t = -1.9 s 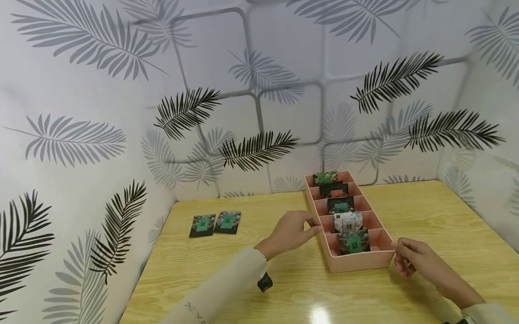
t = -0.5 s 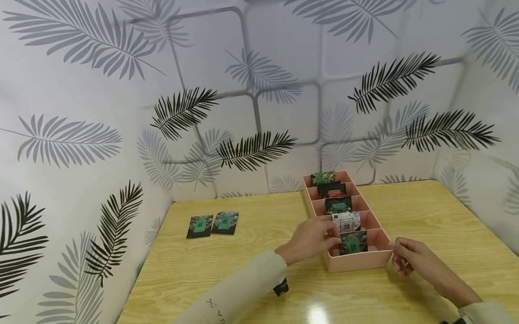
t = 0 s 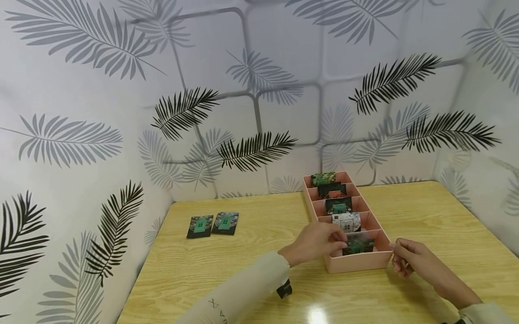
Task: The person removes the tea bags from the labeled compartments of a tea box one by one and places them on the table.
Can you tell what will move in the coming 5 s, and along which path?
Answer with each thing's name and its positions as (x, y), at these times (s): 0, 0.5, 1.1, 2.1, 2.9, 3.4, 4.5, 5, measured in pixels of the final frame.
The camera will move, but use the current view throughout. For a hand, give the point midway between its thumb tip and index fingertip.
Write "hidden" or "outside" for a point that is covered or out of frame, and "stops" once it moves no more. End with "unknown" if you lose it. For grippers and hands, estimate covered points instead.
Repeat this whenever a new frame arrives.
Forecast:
black and green tea bag: (357, 244) (359, 244) (357, 242) (344, 232) (329, 225) (318, 224) (289, 220) (277, 217)
left hand: (340, 238) (343, 236) (338, 228) (326, 215) (310, 209) (301, 207) (276, 204) (266, 202)

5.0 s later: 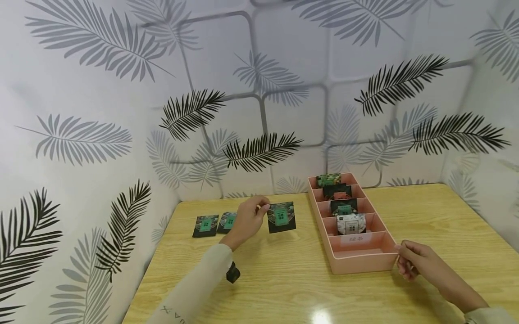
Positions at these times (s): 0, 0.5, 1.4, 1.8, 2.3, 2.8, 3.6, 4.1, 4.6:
black and green tea bag: (281, 217) (268, 214) (258, 217) (258, 219) stops
left hand: (271, 202) (261, 200) (252, 203) (252, 205) (252, 208) (252, 209) (252, 206) (258, 205) (273, 203)

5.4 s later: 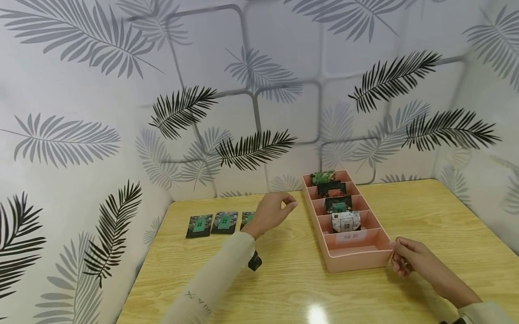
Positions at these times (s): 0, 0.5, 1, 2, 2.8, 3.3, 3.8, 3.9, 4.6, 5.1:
white and black tea bag: (346, 223) (346, 223) (346, 223) (349, 223) (352, 222) (351, 219) (348, 217) (347, 216) (337, 211) (328, 209)
left hand: (295, 201) (315, 204) (327, 209) (334, 214) (337, 214) (334, 207) (331, 204) (329, 203) (320, 199) (311, 198)

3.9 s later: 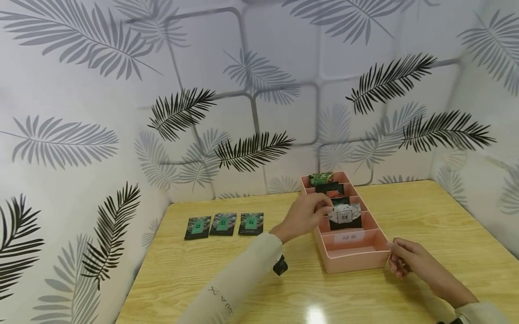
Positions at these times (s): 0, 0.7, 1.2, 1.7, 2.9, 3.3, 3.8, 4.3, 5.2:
white and black tea bag: (345, 217) (335, 212) (327, 210) (316, 211) (291, 216) (287, 214) (285, 218) (282, 218) (281, 219)
left hand: (328, 204) (318, 200) (309, 199) (300, 198) (279, 202) (276, 201) (276, 203) (272, 202) (271, 205)

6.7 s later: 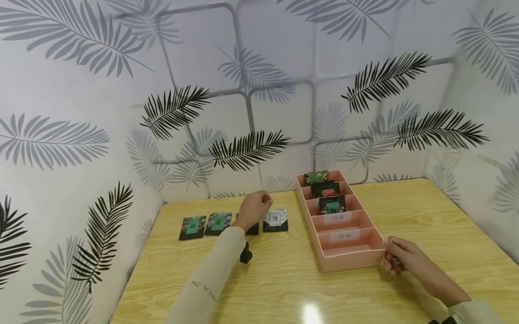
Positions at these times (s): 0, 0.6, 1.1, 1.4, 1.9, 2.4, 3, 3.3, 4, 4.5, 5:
left hand: (273, 198) (288, 195) (304, 194) (312, 193) (315, 195) (319, 196) (319, 199) (316, 203) (328, 203) (334, 198) (332, 191)

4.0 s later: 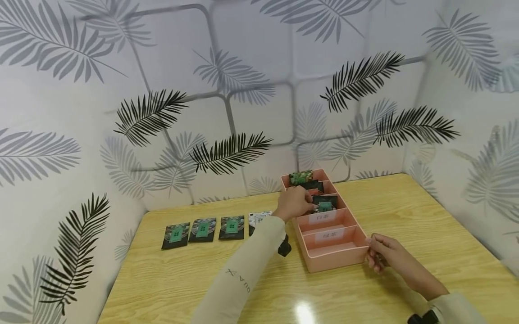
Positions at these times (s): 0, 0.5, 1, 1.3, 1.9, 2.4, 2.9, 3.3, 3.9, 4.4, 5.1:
black floral tea bag with teal label: (324, 204) (325, 204) (322, 204) (316, 203) (305, 202) (293, 200) (279, 208) (268, 218) (260, 227) (244, 232) (218, 241)
left hand: (312, 203) (318, 198) (315, 191) (310, 189) (297, 184) (283, 184) (270, 191) (261, 199) (252, 208) (237, 213) (211, 222)

